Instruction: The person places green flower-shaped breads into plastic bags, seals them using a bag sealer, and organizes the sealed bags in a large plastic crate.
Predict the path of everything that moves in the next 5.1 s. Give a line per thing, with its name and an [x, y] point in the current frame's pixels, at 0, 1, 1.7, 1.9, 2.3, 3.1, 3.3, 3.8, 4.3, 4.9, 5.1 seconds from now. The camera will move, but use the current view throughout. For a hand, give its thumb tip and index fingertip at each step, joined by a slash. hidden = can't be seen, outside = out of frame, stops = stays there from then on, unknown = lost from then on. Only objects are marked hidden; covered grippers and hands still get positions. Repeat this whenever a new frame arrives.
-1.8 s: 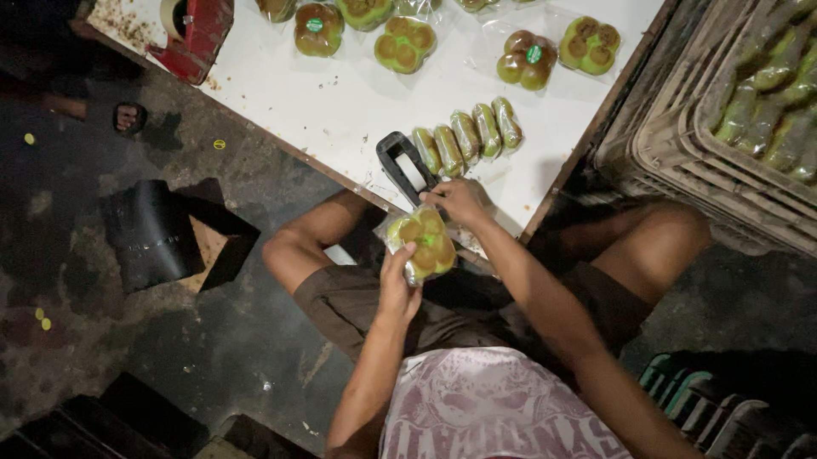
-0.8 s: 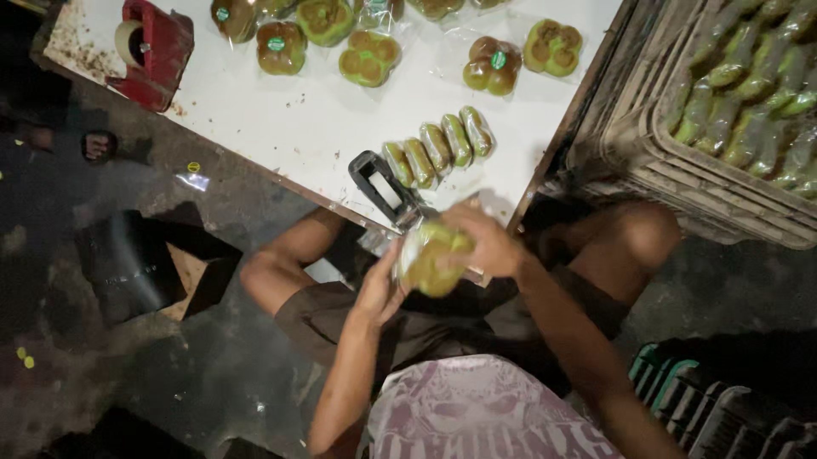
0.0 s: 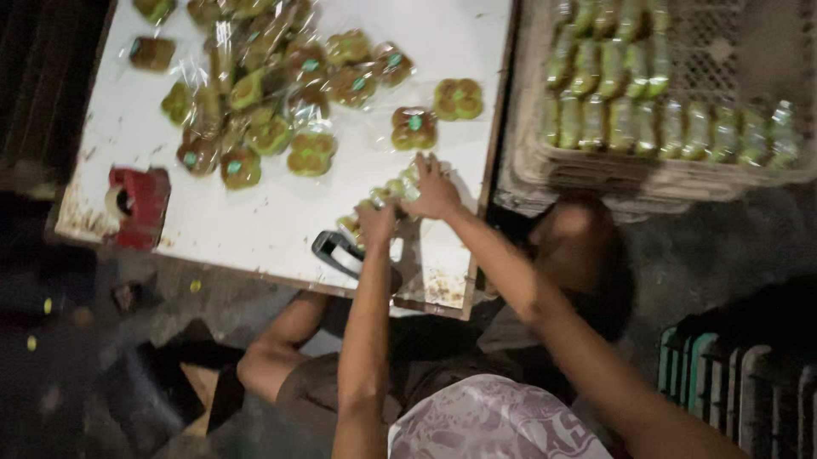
bagged green flower-shaped bread: [416, 176] [811, 18] [765, 86] hidden hidden hidden hidden hidden [766, 82] [766, 82] hidden
row of sealed green breads: [389, 196] outside [707, 75] stops
bagged green flower-shaped bread: [311, 153] [311, 153] [311, 153] [311, 153] [311, 153] [311, 153] [311, 153] [311, 153] [369, 207] [319, 261] [340, 337]
bagged green flower-shaped bread: [268, 133] [268, 133] [268, 133] [268, 133] [268, 133] [268, 133] [268, 133] [350, 140] [369, 174] stops
bagged green flower-shaped bread: [248, 89] [248, 89] [248, 89] [248, 89] [248, 89] [248, 89] [248, 89] [361, 83] [386, 115] stops
bagged green flower-shaped bread: [308, 106] [308, 106] [308, 106] [308, 106] [308, 106] [308, 106] [308, 106] [387, 115] [412, 149] stops
pile of bagged green breads: [236, 64] [236, 64] [236, 64] [236, 64] [236, 64] [236, 64] [200, 95] [350, 74] [360, 99] stops
left hand: [392, 197]/[367, 202] outside [393, 296]/[388, 282] [361, 325]/[359, 313] [341, 308]/[336, 295] [188, 75]/[148, 75] [131, 77]/[80, 91] [338, 64]/[325, 57] [415, 208]/[397, 186] [303, 262]/[297, 247] [329, 339]/[333, 327]
right hand: [399, 205]/[422, 153] [803, 6]/outside [729, 7]/[746, 56] [702, 16]/[725, 23] [659, 45]/[713, 8] [658, 209]/[684, 172] [631, 208]/[656, 164] [598, 191]/[632, 142] [550, 168]/[586, 128] [391, 260]/[397, 250] [391, 265]/[393, 249]

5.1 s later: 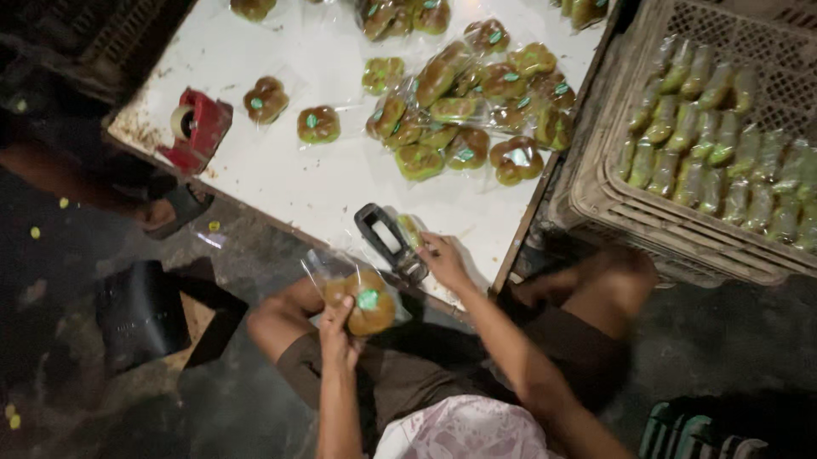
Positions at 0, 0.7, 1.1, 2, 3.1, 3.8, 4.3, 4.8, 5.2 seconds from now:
bagged green flower-shaped bread: [360, 301] [444, 336] [444, 310] [469, 319] [424, 318] [393, 317] [418, 301] [448, 216] [439, 211]
left hand: [349, 299]/[353, 290] [448, 334]/[450, 315] [423, 286]/[440, 292] [467, 311]/[463, 293] [424, 305]/[409, 291] [389, 317]/[391, 298] [434, 326]/[427, 289] [362, 251]/[365, 246] [422, 176]/[399, 155]
right hand: [419, 250]/[423, 236] [444, 311]/[449, 308] [460, 285]/[462, 279] [479, 299]/[464, 293] [439, 329]/[441, 297] [432, 288]/[436, 288] [429, 311]/[445, 305] [447, 239]/[465, 212] [425, 240]/[444, 218]

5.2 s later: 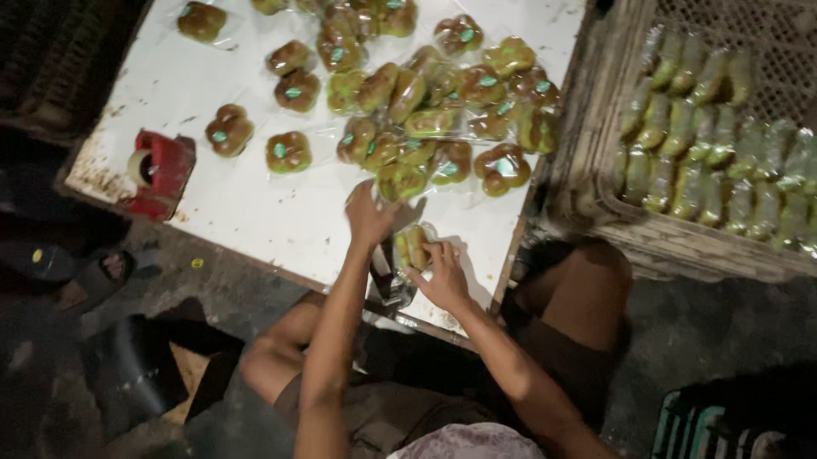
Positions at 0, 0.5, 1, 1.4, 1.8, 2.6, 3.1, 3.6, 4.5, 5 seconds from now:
bagged green flower-shaped bread: [401, 180] [384, 168] [402, 375] [425, 426] [413, 381] [412, 373] [414, 376] [394, 370] [371, 353] [413, 360]
left hand: [400, 204]/[375, 184] [390, 182]/[382, 166] [400, 366]/[394, 352] [349, 364]/[386, 343] [405, 359]/[412, 345] [412, 357]/[395, 332] [397, 350]/[398, 349] [385, 353]/[376, 352] [374, 366]/[365, 333] [393, 348]/[409, 332]
right hand: [408, 273]/[425, 248] [408, 266]/[425, 245] [392, 362]/[395, 343] [400, 373]/[408, 371] [428, 356]/[431, 349] [416, 353]/[402, 351] [406, 354]/[407, 342] [399, 368]/[397, 343] [415, 317]/[423, 316] [416, 360]/[417, 313]

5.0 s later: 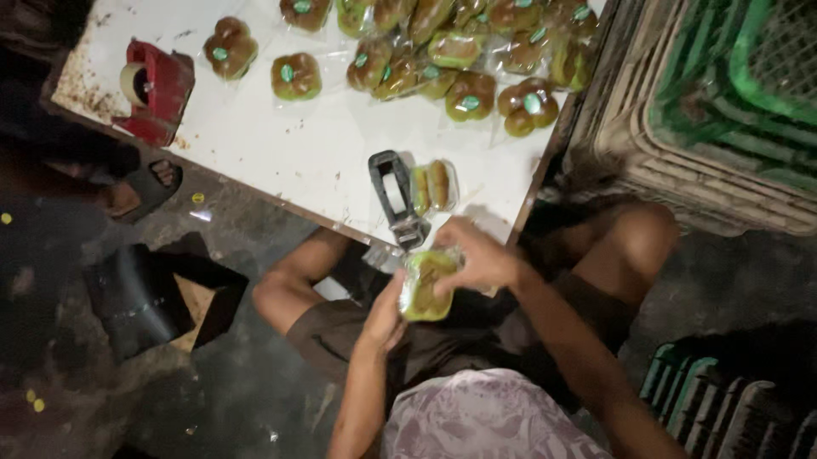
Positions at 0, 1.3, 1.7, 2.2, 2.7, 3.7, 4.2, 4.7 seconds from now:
bagged green flower-shaped bread: [428, 284] [451, 180] stops
bagged green flower-shaped bread: [456, 50] [435, 247] [459, 339] [435, 308] [423, 304] [422, 293] [401, 273] [388, 272]
left hand: [408, 271]/[422, 259] [437, 263]/[425, 231] [386, 283]/[429, 281] [398, 275]/[424, 275] [392, 276]/[392, 255] [406, 269]/[401, 274] [390, 274]/[393, 255] [403, 286]/[385, 252]
right hand: [433, 282]/[435, 237] [432, 250]/[440, 217] [431, 283]/[444, 282] [447, 252]/[451, 257] [424, 273]/[422, 256] [421, 274]/[428, 273] [414, 225]/[421, 225] [436, 249]/[442, 247]

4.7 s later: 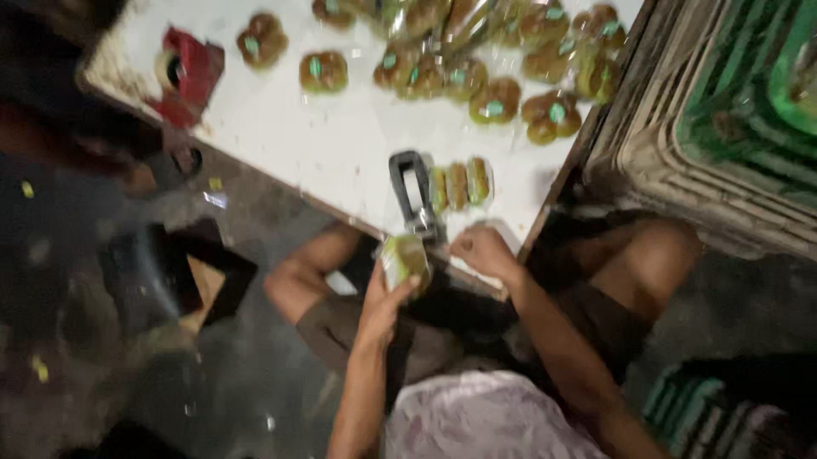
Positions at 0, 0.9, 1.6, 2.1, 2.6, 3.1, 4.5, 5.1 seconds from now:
bagged green flower-shaped bread: [405, 264] [495, 155] [499, 166] stops
bagged green flower-shaped bread: [494, 102] [493, 75] [467, 226] [489, 340] [453, 284] [455, 282] [416, 255] [419, 242]
left hand: [416, 280]/[399, 246] [500, 108]/[470, 94] [463, 257]/[434, 215] [438, 297]/[461, 286] [435, 252]/[454, 252] [433, 251]/[432, 230] [401, 258]/[402, 237] [437, 259]/[414, 222]
right hand: [449, 248]/[456, 247] [475, 181]/[497, 154] [477, 226]/[476, 203] [497, 275]/[496, 281] [476, 243]/[480, 245] [458, 256]/[452, 247] [426, 211]/[432, 214] [452, 255]/[464, 259]

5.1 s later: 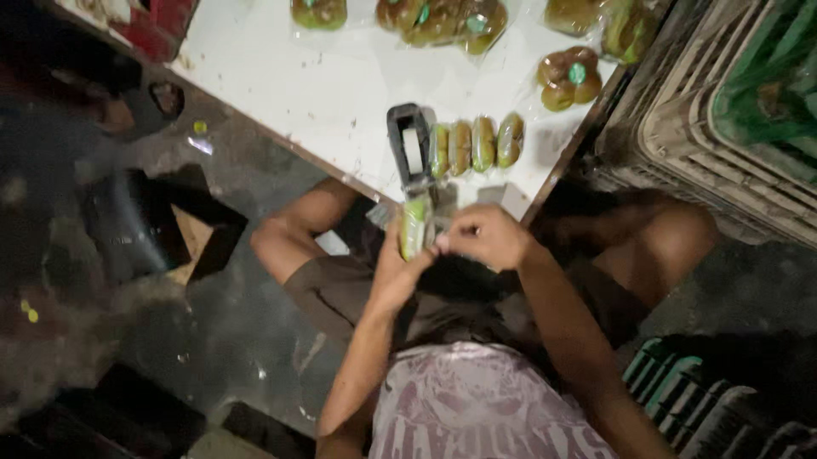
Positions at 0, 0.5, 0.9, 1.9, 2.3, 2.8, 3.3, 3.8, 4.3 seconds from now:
bagged green flower-shaped bread: [415, 228] [458, 216] [515, 128] [520, 144] stops
bagged brown-topped flower-shaped bread: [569, 78] [569, 78] [569, 78] [452, 296] [453, 281] [451, 263] [450, 265] [436, 260] [412, 237]
left hand: [432, 246]/[409, 207] [413, 202]/[430, 191] [530, 88]/[498, 83] [452, 281]/[463, 264] [454, 273]/[460, 261] [438, 235]/[452, 230] [456, 252]/[450, 242] [424, 230]/[418, 234] [401, 240]/[400, 217]
right hand: [447, 242]/[459, 246] [461, 215]/[473, 177] [499, 152]/[524, 132] [451, 259]/[452, 250] [478, 253]/[478, 245] [458, 242]/[469, 208] [465, 225]/[470, 211] [438, 242]/[448, 251] [424, 191]/[430, 192]

